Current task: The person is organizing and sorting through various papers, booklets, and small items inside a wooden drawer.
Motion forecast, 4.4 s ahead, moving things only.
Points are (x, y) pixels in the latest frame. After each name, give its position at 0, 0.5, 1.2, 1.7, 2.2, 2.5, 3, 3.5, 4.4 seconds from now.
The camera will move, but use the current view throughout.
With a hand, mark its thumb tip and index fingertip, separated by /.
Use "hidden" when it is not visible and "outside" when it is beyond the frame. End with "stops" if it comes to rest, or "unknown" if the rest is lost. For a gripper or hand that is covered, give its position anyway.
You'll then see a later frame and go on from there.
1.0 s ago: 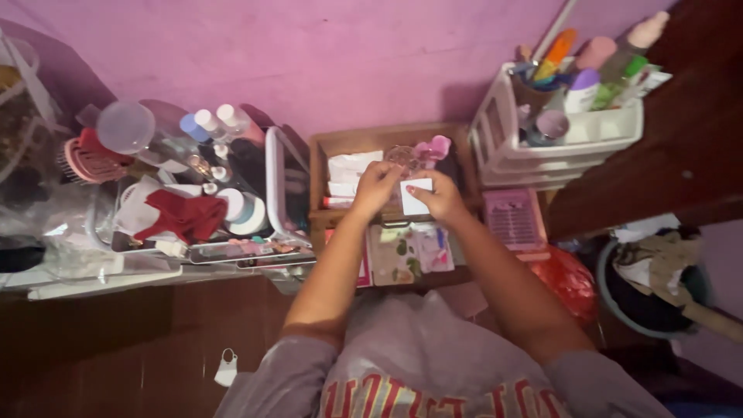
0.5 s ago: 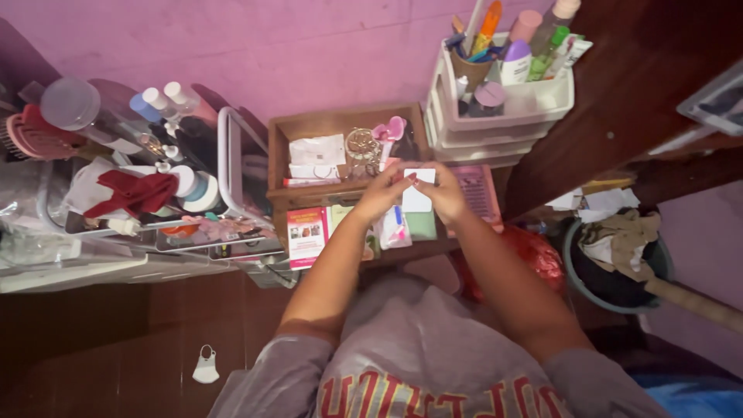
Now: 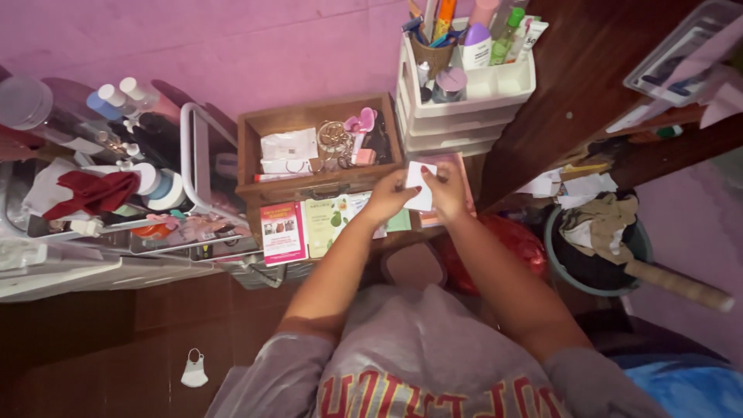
small photo card with white back: (419, 186) (421, 178) (415, 190) (420, 187) (476, 177) (506, 204) (565, 236) (624, 244) (636, 242)
left hand: (423, 190)/(419, 176) (427, 197)/(426, 165) (407, 191)/(403, 177) (415, 186)/(408, 172) (471, 179)/(465, 176) (505, 199)/(494, 196) (562, 236)/(552, 229) (623, 239)/(615, 234) (633, 242)/(619, 232)
right hand: (419, 168)/(432, 163) (426, 163)/(424, 156) (418, 171)/(424, 165) (417, 178)/(434, 160) (478, 169)/(497, 163) (516, 197)/(529, 193) (577, 235)/(589, 234) (637, 253)/(649, 250) (648, 252)/(655, 244)

